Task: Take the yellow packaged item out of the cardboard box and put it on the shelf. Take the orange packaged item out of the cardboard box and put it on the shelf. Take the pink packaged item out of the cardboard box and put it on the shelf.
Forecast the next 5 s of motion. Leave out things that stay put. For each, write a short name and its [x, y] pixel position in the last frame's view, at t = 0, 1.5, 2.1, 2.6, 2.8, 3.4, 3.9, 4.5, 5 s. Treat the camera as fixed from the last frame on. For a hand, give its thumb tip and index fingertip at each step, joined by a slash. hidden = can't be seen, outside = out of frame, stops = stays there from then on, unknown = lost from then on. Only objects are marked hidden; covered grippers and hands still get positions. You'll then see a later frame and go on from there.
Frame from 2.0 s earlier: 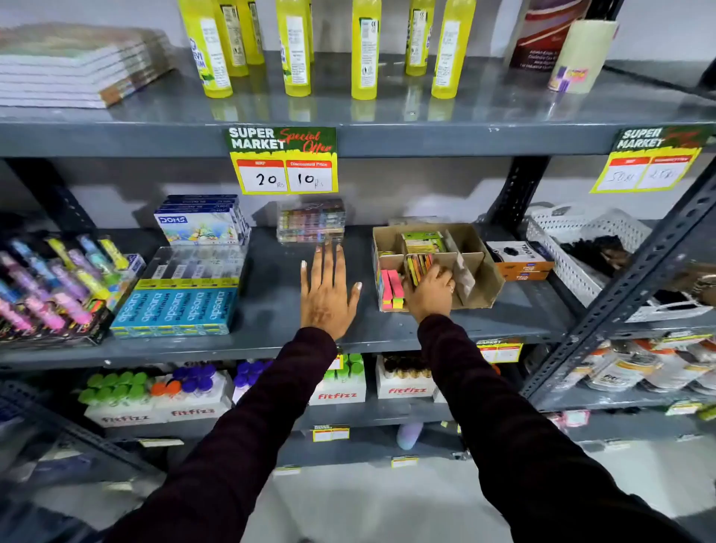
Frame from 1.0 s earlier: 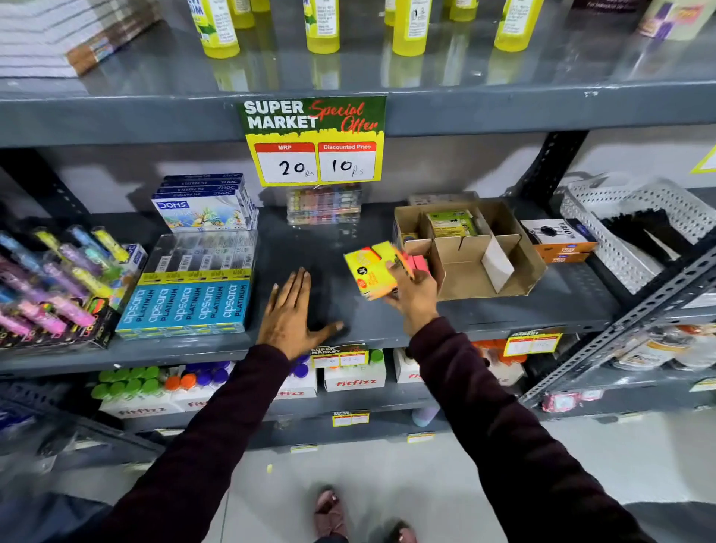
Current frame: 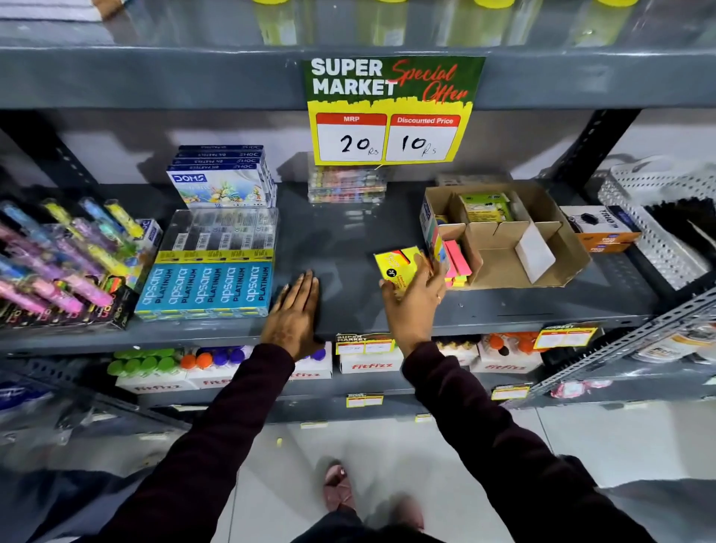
yellow sticky note pack: [399, 269] [342, 249] stops
orange sticky note pack: hidden [388, 268] [392, 259] [383, 243] [383, 223] [395, 236] stops
pink sticky note pack: hidden hidden [393, 277] [393, 277] [393, 277] [391, 274] [345, 294] [354, 295] [354, 295]
yellow sticky note pack: hidden hidden hidden hidden hidden hidden [413, 273] [349, 246] hidden
orange sticky note pack: hidden hidden hidden hidden hidden hidden hidden [419, 274] [403, 271]
right hand: [385, 279]/[419, 258] [380, 284]/[404, 255] [394, 265]/[396, 252] [368, 261]/[397, 227] [369, 236]/[396, 210] [379, 279]/[405, 254] [337, 293]/[366, 269] [338, 262]/[365, 233] [368, 267]/[399, 248]

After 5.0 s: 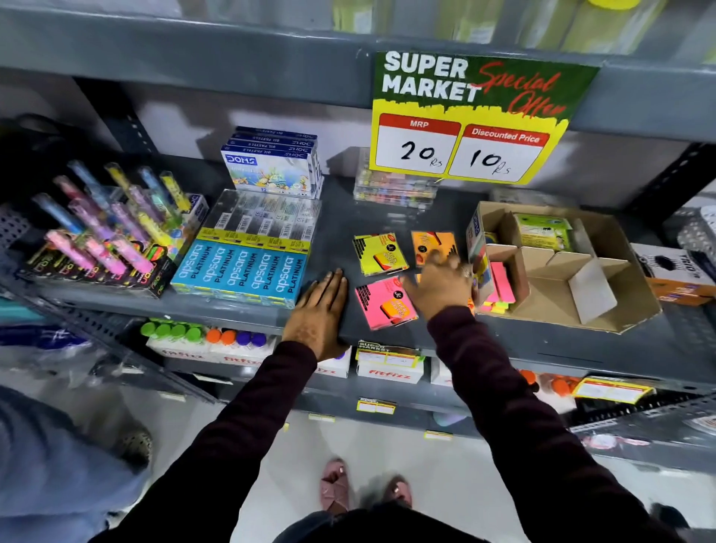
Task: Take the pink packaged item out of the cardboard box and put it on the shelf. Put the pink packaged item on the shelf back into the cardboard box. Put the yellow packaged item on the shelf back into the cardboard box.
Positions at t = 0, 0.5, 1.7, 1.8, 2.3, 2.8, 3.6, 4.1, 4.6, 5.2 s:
yellow sticky note pack: [379, 253] [379, 253] [379, 253] [379, 253] [379, 253] [379, 253] [379, 253] [379, 253] [373, 249] [564, 284]
pink sticky note pack: [385, 302] [385, 302] [385, 302] [385, 302] [374, 300] [434, 284] [545, 292] [550, 309] stops
orange sticky note pack: [439, 287] [424, 282] hidden hidden hidden hidden hidden hidden hidden hidden
pink sticky note pack: hidden hidden [431, 289] [429, 287] [375, 292] hidden hidden hidden hidden hidden
right hand: [403, 277]/[438, 261] [421, 288]/[445, 271] [415, 306]/[444, 279] [415, 304]/[445, 276] [362, 314]/[390, 282] [411, 307]/[457, 269] [525, 298]/[549, 285] [421, 257]/[429, 250] [357, 270]/[397, 244] [539, 292]/[602, 289]

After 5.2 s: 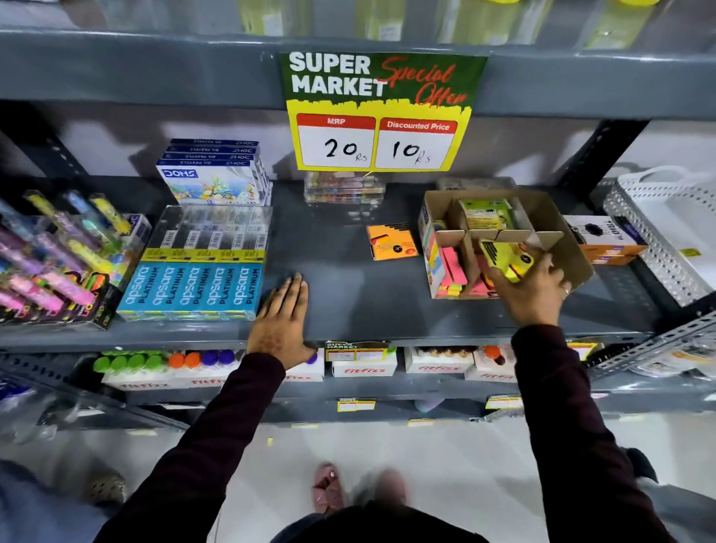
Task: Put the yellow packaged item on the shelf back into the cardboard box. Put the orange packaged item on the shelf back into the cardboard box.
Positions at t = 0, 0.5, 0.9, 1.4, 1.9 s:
yellow sticky note pack: [509, 260] [490, 263] [494, 269] [494, 269] hidden
orange sticky note pack: [392, 242] [392, 242] [392, 242] [379, 242] [482, 235]
right hand: [488, 271]/[543, 260] [481, 274]/[494, 267] [405, 241]/[419, 222] [362, 257]/[398, 236] [469, 256]/[512, 242]

